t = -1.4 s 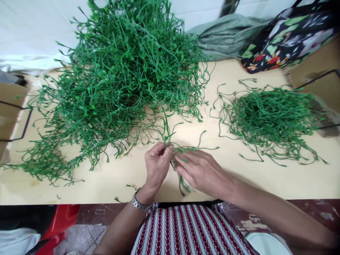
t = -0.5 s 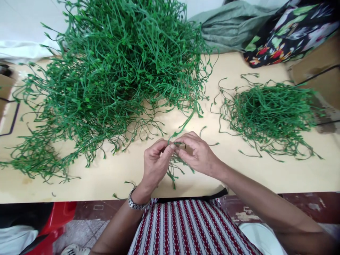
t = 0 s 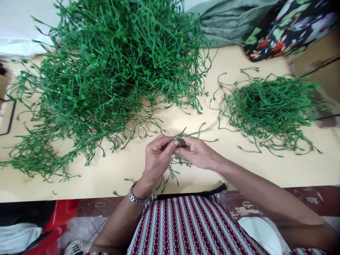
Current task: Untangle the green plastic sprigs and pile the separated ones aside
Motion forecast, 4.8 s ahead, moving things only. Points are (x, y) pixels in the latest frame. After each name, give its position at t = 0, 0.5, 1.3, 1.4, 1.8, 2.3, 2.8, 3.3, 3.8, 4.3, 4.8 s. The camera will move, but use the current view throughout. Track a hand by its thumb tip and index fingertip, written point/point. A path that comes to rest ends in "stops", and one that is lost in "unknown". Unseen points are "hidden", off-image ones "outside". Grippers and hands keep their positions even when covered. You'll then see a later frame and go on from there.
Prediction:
long branched green plastic stem: (180, 137) (174, 129) (176, 124) (175, 124) (187, 122) (171, 117) (155, 110) (160, 101) (169, 105) (178, 127) (176, 121)
small bunch of green sprigs: hidden hidden (180, 139) (179, 139) (184, 129) (205, 107) (268, 93) hidden hidden hidden hidden
small bunch of green sprigs: hidden hidden hidden hidden hidden (176, 161) (170, 158) (178, 144) (184, 144) (184, 150) (184, 145)
left hand: (179, 142)/(180, 145) (178, 145)/(173, 145) (177, 140)/(170, 143) (177, 140)/(170, 144) (184, 135)/(180, 144) (180, 130)/(176, 137) (165, 128)/(159, 132) (172, 118)/(166, 125) (179, 117)/(176, 126) (182, 148)/(178, 148) (183, 144)/(180, 145)
right hand: (173, 150)/(170, 147) (180, 143)/(177, 144) (182, 142)/(183, 146) (185, 139)/(184, 144) (187, 125)/(184, 129) (214, 108)/(211, 111) (253, 100)/(261, 94) (252, 104)/(253, 83) (183, 141)/(190, 150) (180, 149)/(184, 157) (205, 167)/(182, 151)

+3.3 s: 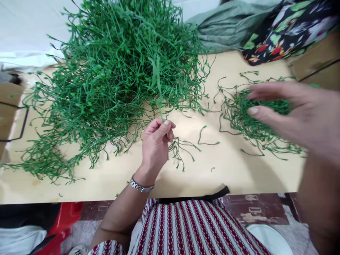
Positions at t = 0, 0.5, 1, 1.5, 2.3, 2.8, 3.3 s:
long branched green plastic stem: (160, 108) (169, 110) (179, 131) (176, 126) (197, 122) (207, 153) (163, 137)
small bunch of green sprigs: (177, 147) (184, 148) (185, 154) (184, 149) (190, 149) (190, 152) (183, 152)
left hand: (171, 123)/(166, 129) (179, 121)/(176, 130) (183, 152)/(178, 152) (183, 147)/(181, 148) (188, 149)/(190, 152) (180, 149)/(186, 151) (175, 145)/(171, 145)
right hand: (249, 108)/(249, 88) (183, 145)/(190, 154) (181, 153)/(184, 160) (204, 170)/(183, 154) (181, 160)/(178, 148) (188, 162)/(183, 160) (186, 158)/(185, 161)

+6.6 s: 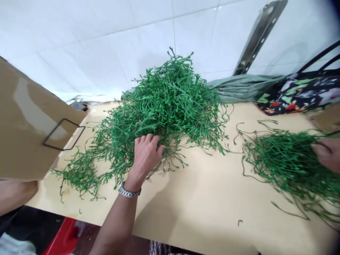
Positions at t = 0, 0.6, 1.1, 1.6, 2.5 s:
tangled cluster of green sprigs: hidden (203, 183) (214, 190) (222, 197) (215, 189)
left hand: (162, 145)/(160, 140) (202, 203)/(206, 188) (173, 162)/(171, 158) (195, 194)/(197, 188) (203, 187)/(208, 189)

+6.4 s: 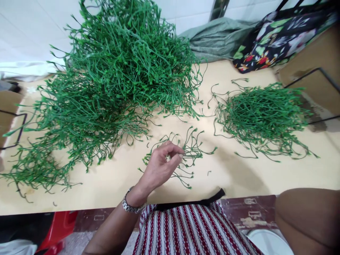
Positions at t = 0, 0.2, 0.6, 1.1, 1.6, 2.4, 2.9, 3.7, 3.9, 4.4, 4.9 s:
tangled cluster of green sprigs: (181, 152) (178, 157) (176, 155) (170, 162) (167, 162) (168, 161) (167, 156) (179, 151) (178, 153) (176, 152) (175, 151)
few green plastic sprigs: hidden hidden hidden (197, 163) (209, 135) (196, 155) (308, 90) hidden hidden hidden hidden
left hand: (180, 155)/(184, 158) (182, 157)/(185, 162) (180, 158)/(182, 165) (172, 169)/(167, 181) (178, 160)/(176, 169) (183, 160)/(180, 172) (174, 140)/(174, 146) (188, 129)/(187, 133) (186, 128)/(185, 131) (178, 126)/(178, 131) (183, 123)/(181, 128)

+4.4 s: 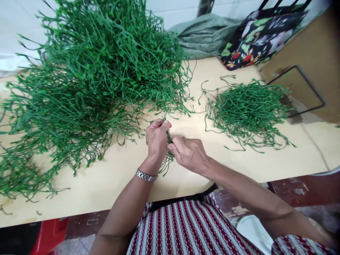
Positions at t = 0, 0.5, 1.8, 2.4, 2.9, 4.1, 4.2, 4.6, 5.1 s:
tangled cluster of green sprigs: (168, 149) (166, 148) (168, 158) (167, 158) (169, 157) (171, 168) (170, 170) (169, 160) (168, 155)
left hand: (169, 122)/(168, 127) (173, 120)/(171, 124) (175, 149)/(172, 139) (172, 151)/(172, 140) (176, 147)/(174, 143) (180, 161)/(173, 163) (180, 161)/(175, 165) (183, 149)/(177, 156) (179, 148)/(171, 157)
right hand: (169, 145)/(173, 146) (179, 141)/(183, 148) (179, 146)/(182, 147) (178, 156)/(174, 136) (176, 149)/(179, 148) (189, 138)/(187, 140) (193, 136)/(190, 138) (191, 141)/(185, 140) (187, 151)/(184, 134)

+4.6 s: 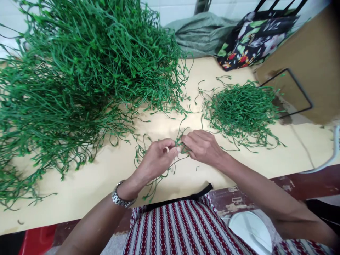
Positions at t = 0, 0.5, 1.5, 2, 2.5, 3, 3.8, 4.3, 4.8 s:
tangled cluster of green sprigs: (165, 161) (165, 157) (169, 164) (169, 163) (171, 169) (170, 165) (164, 170) (153, 167) (160, 161)
few green plastic sprigs: hidden hidden hidden hidden (189, 132) (184, 149) (181, 154) hidden hidden
left hand: (180, 150)/(174, 158) (175, 150)/(167, 159) (178, 142)/(172, 149) (181, 145)/(177, 151) (183, 152)/(177, 159) (183, 147)/(178, 145) (183, 158)/(174, 162) (167, 158)/(158, 168) (168, 138)/(171, 140)
right hand: (188, 142)/(181, 141) (184, 152)/(181, 135) (182, 144)/(181, 144) (180, 146)/(177, 143) (195, 128)/(192, 134) (181, 139)/(176, 142) (186, 153)/(185, 158) unknown

